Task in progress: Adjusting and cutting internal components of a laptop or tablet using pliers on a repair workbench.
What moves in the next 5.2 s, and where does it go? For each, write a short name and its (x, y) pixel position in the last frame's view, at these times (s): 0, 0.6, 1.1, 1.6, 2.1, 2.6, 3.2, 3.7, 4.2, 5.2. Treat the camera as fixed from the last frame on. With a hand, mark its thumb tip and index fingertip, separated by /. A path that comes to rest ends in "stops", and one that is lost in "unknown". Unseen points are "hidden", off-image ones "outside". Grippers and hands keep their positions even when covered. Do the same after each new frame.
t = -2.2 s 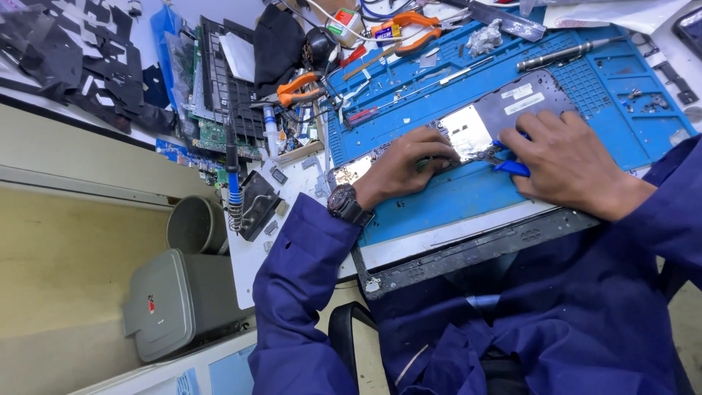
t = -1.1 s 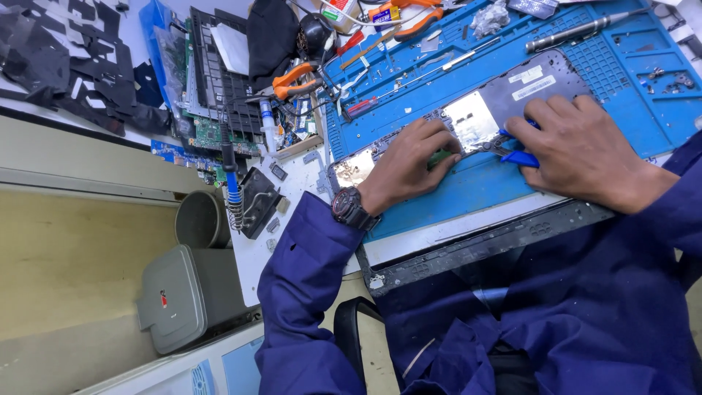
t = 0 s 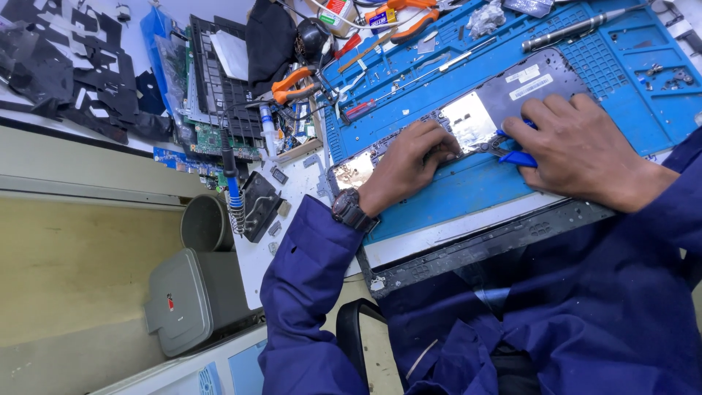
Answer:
blue-handled flush cutters: (505, 151) (511, 167) (489, 195) (491, 203) (492, 201) stops
left hand: (451, 153)/(454, 152) (446, 189)/(441, 171) (435, 195)/(428, 182) (440, 196)/(435, 184) (443, 196)/(438, 183) stops
right hand: (522, 161)/(518, 128) (522, 188)/(514, 141) (499, 197)/(490, 168) (500, 203)/(490, 173) (505, 212)/(487, 168) (498, 205)/(486, 171) (501, 200)/(489, 172) (500, 193)/(491, 174) (514, 193)/(500, 179) (509, 199)/(498, 178)

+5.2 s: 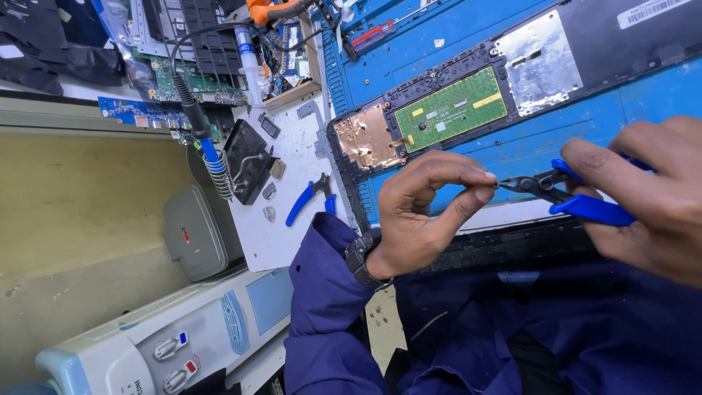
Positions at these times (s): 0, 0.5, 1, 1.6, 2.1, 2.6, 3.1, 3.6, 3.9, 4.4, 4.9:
blue-handled flush cutters: (557, 189) (557, 194) (558, 193) (557, 193) (558, 194) (558, 193) (560, 196) (559, 196) (561, 190) (563, 120) (561, 134)
left hand: (487, 193)/(485, 180) (488, 194)/(478, 172) (494, 199)/(483, 184) (493, 198)/(484, 185) (495, 201)/(485, 190) (496, 203)/(486, 188) (493, 200)/(488, 193) (491, 200)/(485, 182) (493, 200)/(486, 177) (489, 200)/(482, 179) (493, 197)/(499, 182)
right hand: (577, 191)/(567, 161) (573, 187)/(563, 150) (571, 191)/(561, 149) (573, 193)/(559, 146) (571, 194)/(564, 144) (577, 178)/(568, 153) (585, 179)/(582, 168) (577, 192)/(570, 159) (579, 185)/(570, 150) (540, 158)/(576, 82) (543, 158)/(564, 90)

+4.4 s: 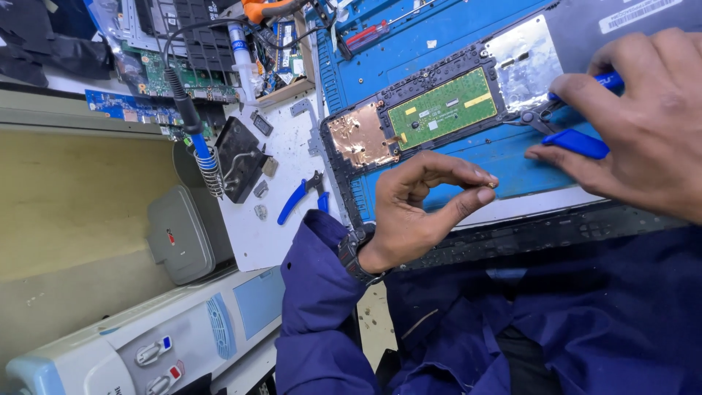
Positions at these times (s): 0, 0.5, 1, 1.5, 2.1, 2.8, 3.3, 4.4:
blue-handled flush cutters: (552, 122) (550, 135) (549, 160) (540, 175) (541, 176) (543, 178) stops
tiny black plastic piece with metal insert: (491, 184) (488, 180) (485, 176) (482, 173) (486, 173) stops
left hand: (484, 197)/(478, 176) (487, 194)/(494, 180) (475, 176)/(480, 167) (478, 179)/(474, 165) (482, 178)/(471, 168) (481, 179)/(467, 178) (481, 181)/(466, 178) (480, 187)/(480, 174)
right hand: (531, 158)/(564, 86) (534, 158)/(553, 93) (551, 187)/(551, 118) (526, 202)/(539, 142) (530, 204)/(539, 143) (536, 193)/(538, 146) (535, 203)/(537, 151) (541, 196)/(544, 142)

